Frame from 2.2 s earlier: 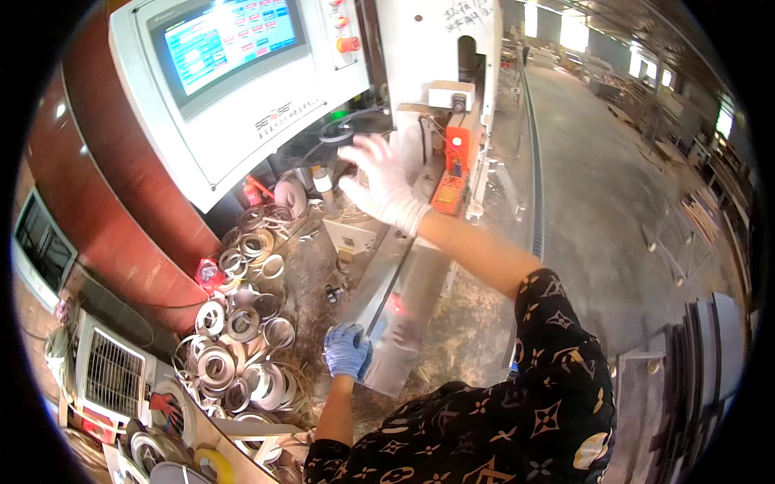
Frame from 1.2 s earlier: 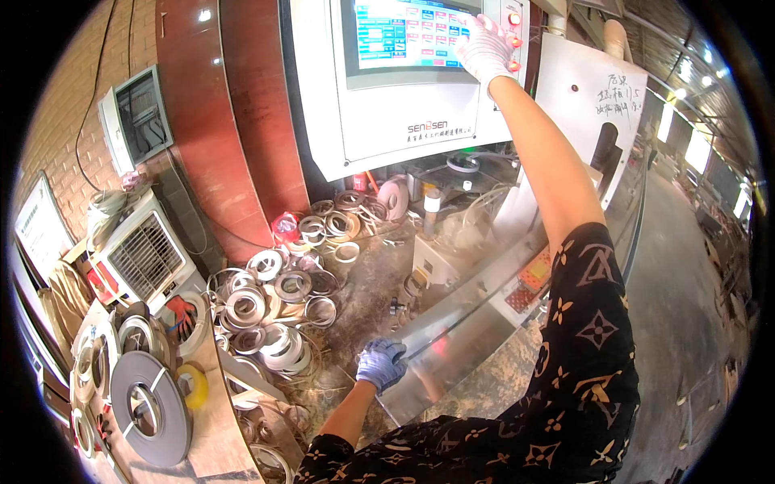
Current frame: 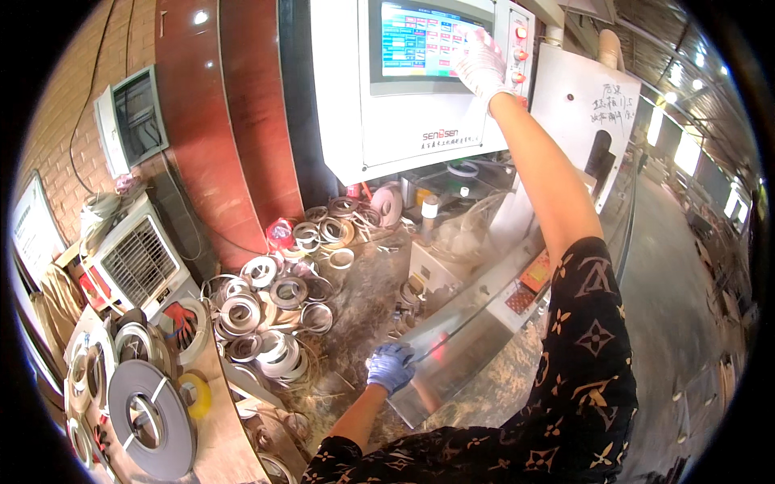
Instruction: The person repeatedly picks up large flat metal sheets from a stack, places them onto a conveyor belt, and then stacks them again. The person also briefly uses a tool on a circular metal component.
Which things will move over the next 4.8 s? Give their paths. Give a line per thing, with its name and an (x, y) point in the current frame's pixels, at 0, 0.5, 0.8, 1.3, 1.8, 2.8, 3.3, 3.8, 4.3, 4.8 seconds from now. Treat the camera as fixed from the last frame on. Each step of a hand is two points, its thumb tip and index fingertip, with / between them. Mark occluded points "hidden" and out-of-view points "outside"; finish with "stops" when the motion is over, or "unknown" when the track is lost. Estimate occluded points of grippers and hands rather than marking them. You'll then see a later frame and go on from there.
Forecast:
left hand: (412, 365)/(411, 352) (411, 363)/(407, 349) (459, 113)/(461, 76) (462, 60)/(455, 27) (528, 404)/(551, 388) outside/(587, 479) unknown
right hand: (460, 52)/(462, 31) (606, 347)/(613, 319) (643, 419)/(657, 396) outside unknown

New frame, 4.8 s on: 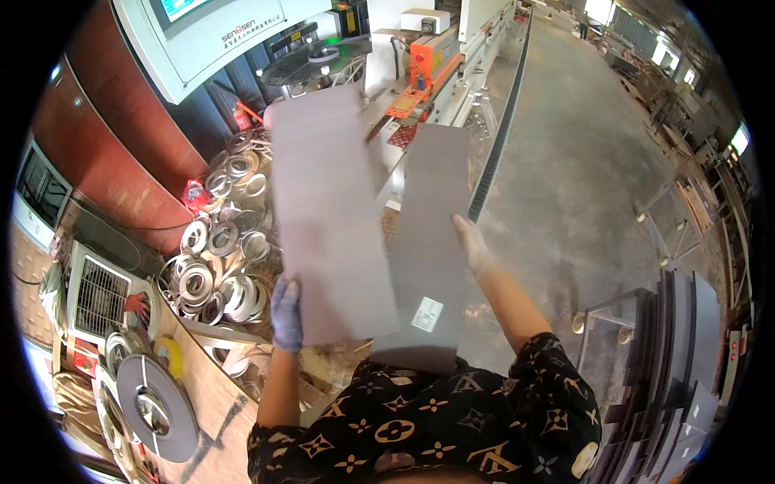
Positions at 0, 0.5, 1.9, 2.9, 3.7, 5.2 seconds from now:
long gray panel with white label: (427, 248) (363, 193) (381, 112) hidden hidden hidden
plain gray panel: (329, 218) (258, 235) (348, 226) (361, 169) (381, 159) (420, 119)
left hand: (294, 282)/(300, 265) (253, 298)/(256, 285) (337, 264)/(344, 254) (370, 246)/(358, 219) (373, 217)/(354, 195) (404, 157)/(390, 140)
right hand: (454, 215)/(448, 215) (389, 185)/(406, 186) (392, 253)/(389, 249) (376, 196)/(393, 186) (518, 327)/(513, 326) (546, 329)/(546, 328)

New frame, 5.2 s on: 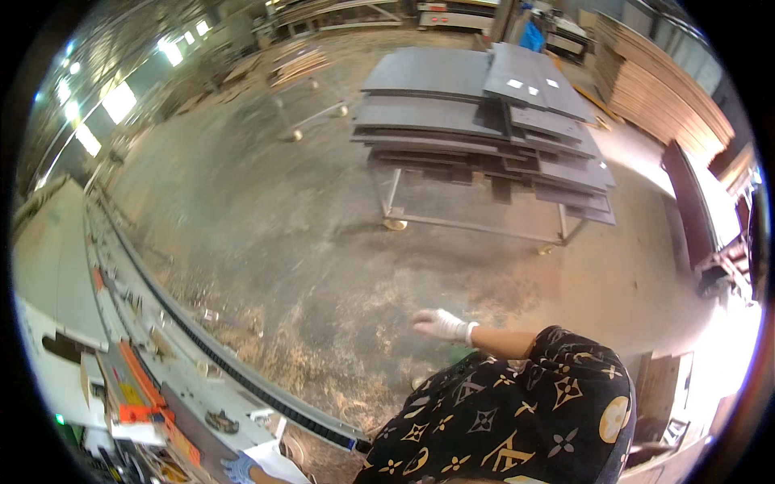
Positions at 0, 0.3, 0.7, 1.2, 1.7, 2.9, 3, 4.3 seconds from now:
long gray panel with white label: (510, 70) (510, 70) (514, 62) (528, 76) (484, 176) outside outside (176, 403)
left hand: (238, 450)/(223, 460) (257, 395)/(237, 399) (332, 369)/(310, 366) (453, 191)/(447, 189) (413, 293)/(414, 282) outside outside (275, 411)/(253, 407)
right hand: (417, 323)/(415, 318) (512, 173)/(505, 174) (504, 91)/(496, 99) (502, 146)/(494, 150) (497, 172)/(476, 176) (269, 471)/(266, 461) (274, 473)/(271, 464) (524, 155)/(524, 152)

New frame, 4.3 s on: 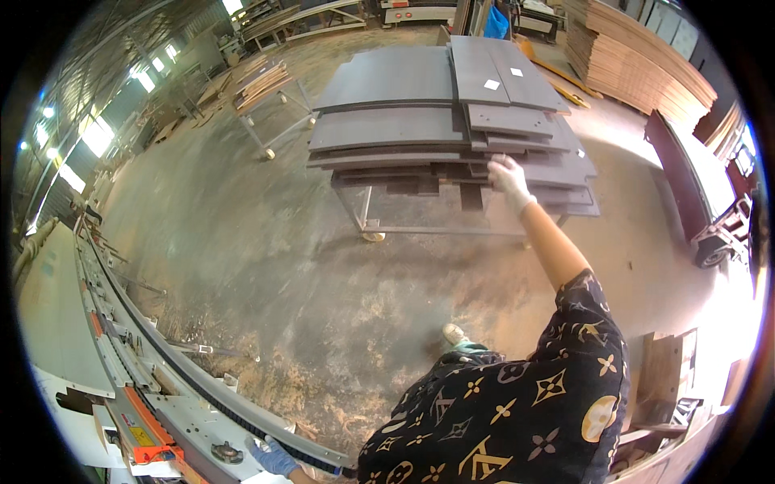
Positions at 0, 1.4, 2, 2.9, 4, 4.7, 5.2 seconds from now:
long gray panel with white label: (478, 70) (398, 211) (295, 478) outside (190, 441) hidden hidden
long gray panel with white label: (521, 75) (521, 75) (521, 75) (521, 75) (521, 75) (527, 81) (502, 180)
left hand: (268, 442)/(248, 439) (427, 260)/(426, 255) (337, 474)/(331, 466) outside (267, 432)/(246, 431) (321, 343)/(301, 333) (369, 318)/(357, 306)
right hand: (489, 165)/(489, 160) (468, 221)/(459, 188) (303, 443)/(294, 427) outside (516, 166)/(517, 161) (560, 121)/(558, 124) (529, 189)/(514, 181)

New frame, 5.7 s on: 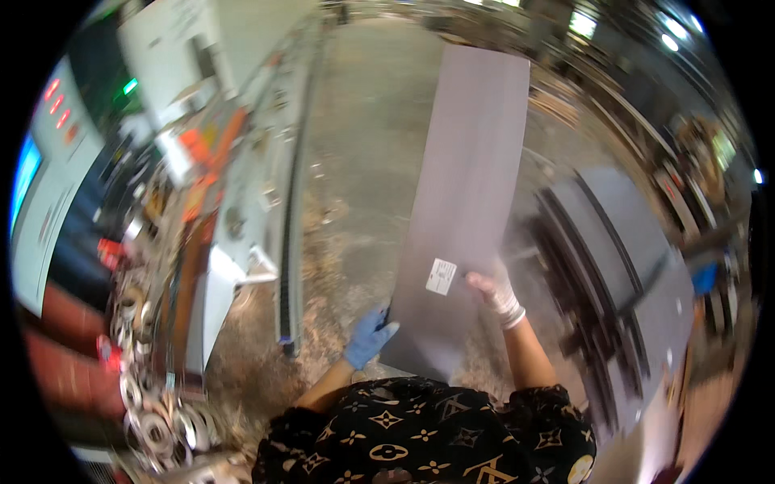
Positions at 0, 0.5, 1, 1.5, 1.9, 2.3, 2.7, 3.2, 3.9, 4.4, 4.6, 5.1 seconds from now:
long gray panel with white label: (463, 206) (224, 326) (202, 309) (190, 301) (194, 297) (206, 234) hidden hidden hidden hidden hidden hidden
medium gray panel with drilled holes: (669, 311) (669, 311) (669, 311) (669, 311) (669, 311) (669, 311) (669, 311) (654, 342) (527, 300) (229, 312) (198, 295) (195, 266)
left hand: (396, 326)/(393, 301) (267, 332)/(271, 322) (224, 319)/(228, 312) (205, 295)/(222, 284) (206, 286)/(221, 277) (211, 242)/(228, 237) (283, 246)/(284, 241) (486, 305)/(485, 298) (434, 358)/(433, 341) (213, 374)/(200, 368) (247, 349)/(222, 326) (245, 307)/(231, 273)
right hand: (473, 276)/(469, 247) (311, 247)/(305, 227) (362, 312)/(357, 297) (392, 326)/(391, 316) (388, 333)/(392, 321) (454, 362)/(462, 352) (646, 376)/(649, 387) (612, 396)/(608, 388) (566, 313)/(555, 302) (267, 272)/(263, 277) (240, 268)/(241, 271) (249, 265)/(253, 265)

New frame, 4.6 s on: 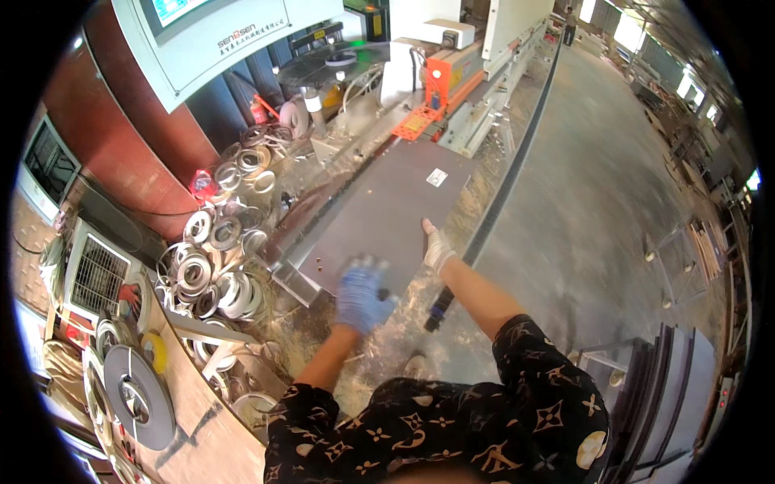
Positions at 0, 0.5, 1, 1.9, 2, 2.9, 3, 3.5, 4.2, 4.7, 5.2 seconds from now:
medium gray panel with drilled holes: (381, 218) (390, 189) (401, 183) (490, 160) (490, 160) hidden hidden hidden hidden hidden hidden
wide gray panel with drilled holes: hidden hidden hidden hidden hidden hidden outside outside (594, 351) (437, 251) (444, 197)
left hand: (389, 294)/(381, 260) (403, 253)/(410, 214) (410, 241)/(413, 208) (484, 265)/(492, 245) (502, 295)/(509, 276) (637, 389)/(647, 374) (653, 406)/(658, 392) (625, 444)/(624, 433) (510, 311)/(503, 301) (410, 271)/(419, 269) (411, 216)/(412, 217)
right hand: (424, 217)/(416, 218) (435, 220)/(434, 220) (522, 347)/(518, 346) outside (644, 476)/(642, 470) outside outside outside (653, 286)/(643, 274) (488, 212)/(494, 199) (534, 315)/(545, 298)

